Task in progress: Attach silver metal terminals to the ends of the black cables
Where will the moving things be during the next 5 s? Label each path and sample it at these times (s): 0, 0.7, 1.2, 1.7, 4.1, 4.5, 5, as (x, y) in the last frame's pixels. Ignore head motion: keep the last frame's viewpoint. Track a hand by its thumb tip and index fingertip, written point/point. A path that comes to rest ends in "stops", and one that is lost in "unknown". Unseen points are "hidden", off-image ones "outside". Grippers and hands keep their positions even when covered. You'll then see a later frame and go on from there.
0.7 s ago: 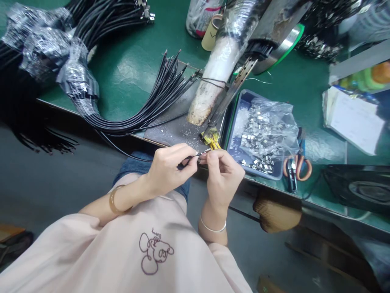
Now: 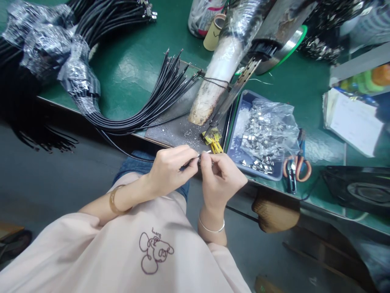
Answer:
black cable: hidden hidden hidden hidden (118, 138) (114, 145) (125, 153)
silver metal terminal: (205, 153) (201, 146) (203, 138) (201, 140) hidden hidden hidden
silver metal terminal: hidden hidden hidden hidden (243, 162) (249, 155) (211, 152)
left hand: (196, 156)/(195, 166) (195, 147)/(199, 149) (196, 140)/(200, 144) (194, 141)/(196, 147) (170, 120)/(173, 122) (160, 160)/(165, 160) (198, 152)/(196, 152)
right hand: (201, 152)/(200, 163) (204, 154)/(204, 156) (205, 145)/(204, 147) (202, 148)/(202, 154) (234, 158)/(251, 164) (250, 153)/(256, 160) (214, 157)/(215, 161)

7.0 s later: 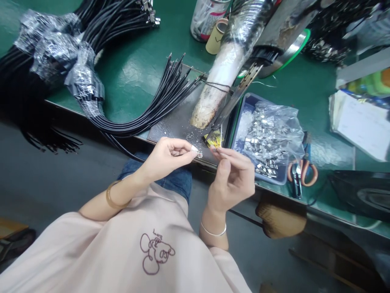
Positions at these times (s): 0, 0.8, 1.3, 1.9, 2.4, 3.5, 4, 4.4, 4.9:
silver metal terminal: (200, 154) (203, 146) (206, 140) stops
left hand: (201, 156)/(195, 160) (202, 145)/(200, 154) (203, 141)/(204, 146) (202, 144)/(203, 150) (202, 143)/(204, 148) (201, 146)/(200, 150) stops
right hand: (219, 159)/(215, 156) (207, 150)/(207, 155) (208, 146)/(207, 150) (208, 148)/(207, 153) (207, 146)/(207, 150) (206, 148)/(206, 154) (205, 146)/(206, 150) (205, 149)/(206, 154) (205, 145)/(206, 150)

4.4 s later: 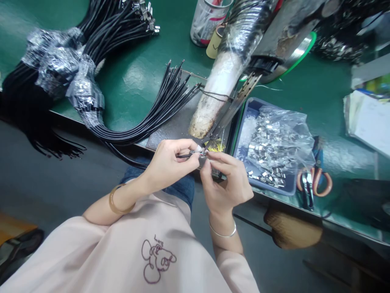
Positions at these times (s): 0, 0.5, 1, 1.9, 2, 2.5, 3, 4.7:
left hand: (200, 155)/(200, 161) (200, 153)/(198, 159) (200, 153)/(199, 159) (200, 155)/(199, 160) (200, 155)/(199, 160) (200, 154)/(200, 158) (199, 156)/(200, 160) (196, 165)/(191, 169)
right hand: (205, 159)/(205, 165) (205, 155)/(205, 160) (206, 157)/(206, 162) (207, 159)/(207, 165) (207, 159)/(207, 165) (206, 155)/(205, 159) (204, 159)/(205, 164) (277, 164)/(274, 167)

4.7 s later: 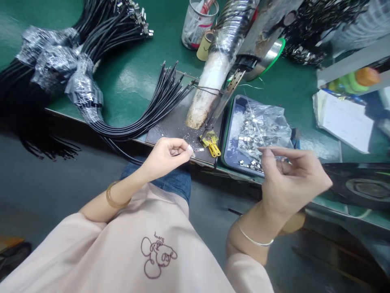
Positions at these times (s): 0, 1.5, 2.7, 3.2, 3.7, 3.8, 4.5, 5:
black cable: (127, 156) (130, 156) (133, 152) stops
silver metal terminal: (260, 151) (204, 153) (202, 142) stops
left hand: (194, 154)/(190, 159) (193, 156)/(190, 165) (199, 144)/(196, 148) (198, 146)/(196, 152) (198, 145)/(197, 147) (198, 144)/(196, 147) (196, 144)/(195, 151) (195, 146)/(195, 152)
right hand: (263, 149)/(261, 153) (205, 153)/(200, 163) (205, 148)/(205, 151) (204, 148)/(205, 150) (203, 146)/(205, 148) (203, 146)/(204, 149) (202, 147)/(204, 150) (202, 149)/(203, 153)

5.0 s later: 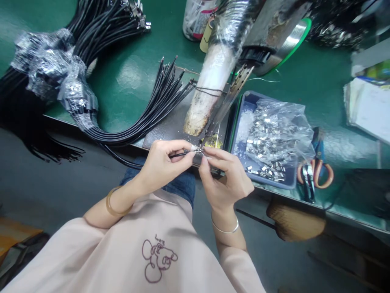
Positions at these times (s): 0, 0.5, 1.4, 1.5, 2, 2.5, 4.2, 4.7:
silver metal terminal: (200, 150) (201, 150) (201, 147) (201, 148) (200, 157) (177, 173) hidden hidden
left hand: (194, 154)/(194, 160) (196, 154)/(196, 159) (195, 150)/(196, 155) (195, 151)/(195, 156) (195, 160)/(193, 166) (176, 180)/(177, 177) (196, 215)/(197, 219) (181, 166)/(175, 164)
right hand: (202, 157)/(202, 163) (204, 156)/(204, 161) (201, 153)/(202, 158) (201, 155)/(201, 160) (201, 161)/(202, 166) (263, 166)/(268, 173) (244, 161)/(256, 170) (256, 160)/(266, 170)

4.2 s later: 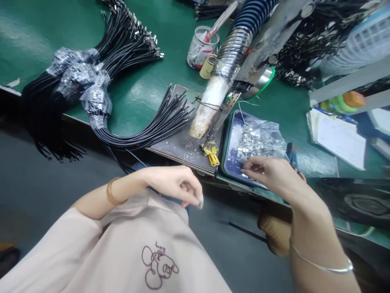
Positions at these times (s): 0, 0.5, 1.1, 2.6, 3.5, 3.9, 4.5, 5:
silver metal terminal: hidden (247, 167) (244, 165) (200, 164) (202, 155) (203, 151) stops
left hand: (200, 205)/(201, 208) (187, 163)/(180, 163) (204, 162)/(198, 172) (198, 165)/(195, 174) (200, 155)/(195, 163) (202, 152)/(199, 159) (202, 149)/(203, 154) (202, 152)/(203, 156)
right hand: (237, 164)/(247, 173) (247, 163)/(255, 172) (246, 164)/(248, 168) (202, 164)/(201, 167) (204, 160)/(206, 162) (205, 158)/(206, 161) (206, 155)/(205, 157) (205, 155)/(205, 156)

